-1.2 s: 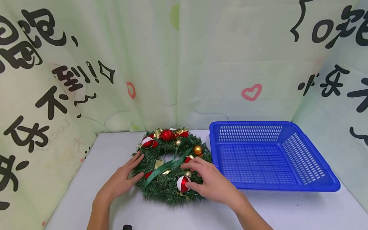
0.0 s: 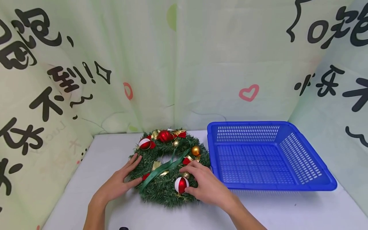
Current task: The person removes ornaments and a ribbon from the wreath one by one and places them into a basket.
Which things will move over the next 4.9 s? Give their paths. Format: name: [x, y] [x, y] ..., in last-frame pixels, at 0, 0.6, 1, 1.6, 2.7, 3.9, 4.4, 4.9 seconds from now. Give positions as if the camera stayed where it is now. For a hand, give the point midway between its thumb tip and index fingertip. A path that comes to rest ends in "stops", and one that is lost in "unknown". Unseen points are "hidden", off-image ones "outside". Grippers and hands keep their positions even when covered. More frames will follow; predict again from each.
small pale gold ball ornament: [186, 175] [186, 175] [187, 176] [186, 176] [189, 168] [213, 157] [222, 157] [224, 161]
right hand: [187, 179] [191, 176] [191, 175] [190, 174] [195, 168] [218, 156] [226, 157] [227, 161]

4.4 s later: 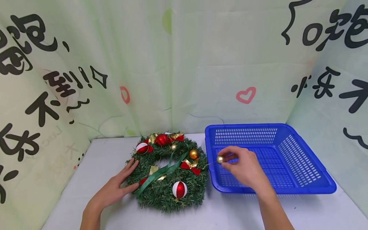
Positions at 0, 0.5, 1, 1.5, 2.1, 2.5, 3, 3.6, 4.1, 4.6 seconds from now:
small pale gold ball ornament: [220, 160] [222, 164] [222, 170] [221, 175] [221, 177] [221, 178] [221, 178] [221, 177] stops
right hand: [224, 160] [225, 165] [226, 171] [226, 175] [226, 176] [226, 177] [225, 177] [225, 175] [224, 172] [226, 164]

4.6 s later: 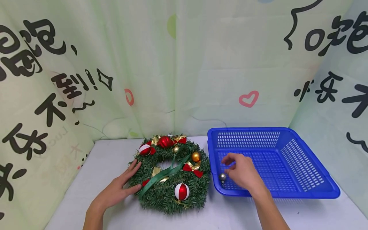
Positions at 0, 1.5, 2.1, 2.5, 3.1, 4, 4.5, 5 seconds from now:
right hand: [228, 167] [205, 165] [194, 175] [188, 182] [185, 189] stops

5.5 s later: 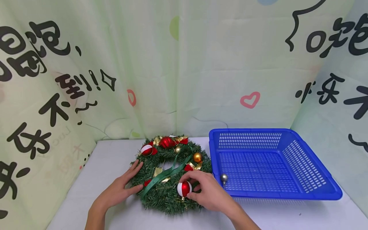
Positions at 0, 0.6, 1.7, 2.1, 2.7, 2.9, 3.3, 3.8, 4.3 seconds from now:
red and white striped ball ornament: [185, 188] [186, 187] [190, 181] [194, 178] [198, 174] [201, 171] [208, 166] [217, 162] [225, 160]
right hand: [188, 188] [190, 185] [195, 181] [198, 178] [203, 174] [206, 171] [213, 166] [221, 161] [228, 159]

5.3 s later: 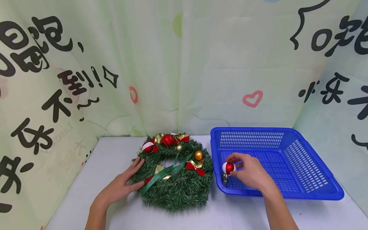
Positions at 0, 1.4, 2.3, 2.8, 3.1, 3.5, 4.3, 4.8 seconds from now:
red and white striped ball ornament: [229, 168] [230, 174] [233, 177] [232, 180] stops
right hand: [231, 167] [233, 172] [235, 175] [235, 176] [235, 176] [235, 174] [234, 165] [230, 157]

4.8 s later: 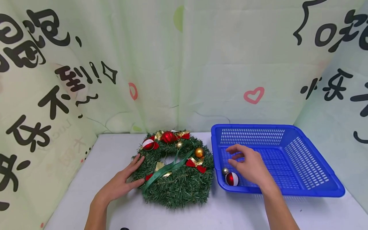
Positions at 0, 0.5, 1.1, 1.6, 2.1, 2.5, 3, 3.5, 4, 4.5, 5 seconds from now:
right hand: [231, 155] [228, 152] [221, 150] [212, 148] [201, 147] [199, 147] [200, 147] [202, 146] [202, 147] [203, 150] [204, 150]

